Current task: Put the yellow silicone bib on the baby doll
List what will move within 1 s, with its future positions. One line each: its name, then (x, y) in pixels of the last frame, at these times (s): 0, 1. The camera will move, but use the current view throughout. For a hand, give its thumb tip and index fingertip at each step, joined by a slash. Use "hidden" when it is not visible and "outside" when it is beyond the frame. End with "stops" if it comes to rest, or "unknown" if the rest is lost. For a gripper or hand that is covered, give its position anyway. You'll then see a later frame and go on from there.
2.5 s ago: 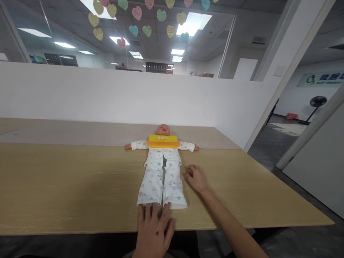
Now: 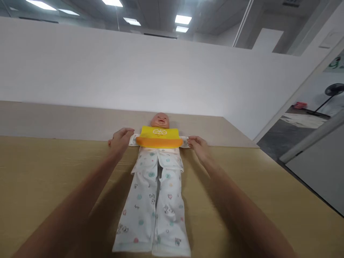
baby doll in white pajamas: (159, 158) (161, 166)

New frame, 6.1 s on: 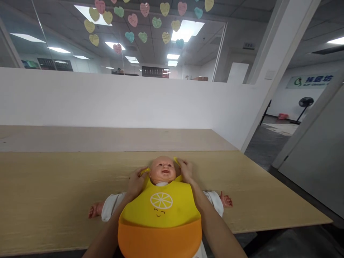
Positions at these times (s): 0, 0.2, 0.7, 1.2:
yellow silicone bib: (161, 209) (161, 209) (161, 210) (196, 201)
left hand: (147, 173)/(149, 168) (147, 167)/(144, 160) (153, 175)/(153, 161) (132, 221)/(131, 225)
right hand: (179, 159)/(180, 163) (181, 160)/(183, 157) (161, 170)/(163, 170) (206, 138)/(211, 137)

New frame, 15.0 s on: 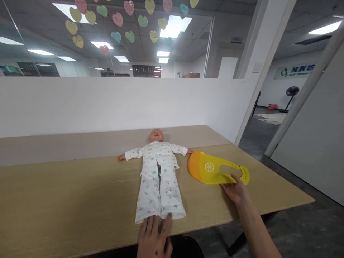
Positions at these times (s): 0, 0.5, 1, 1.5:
yellow silicone bib: (213, 168) (241, 213) (194, 238) (157, 156)
right hand: (229, 178)/(229, 175) (233, 172)/(221, 166) (210, 195)/(194, 181) (173, 124)/(170, 120)

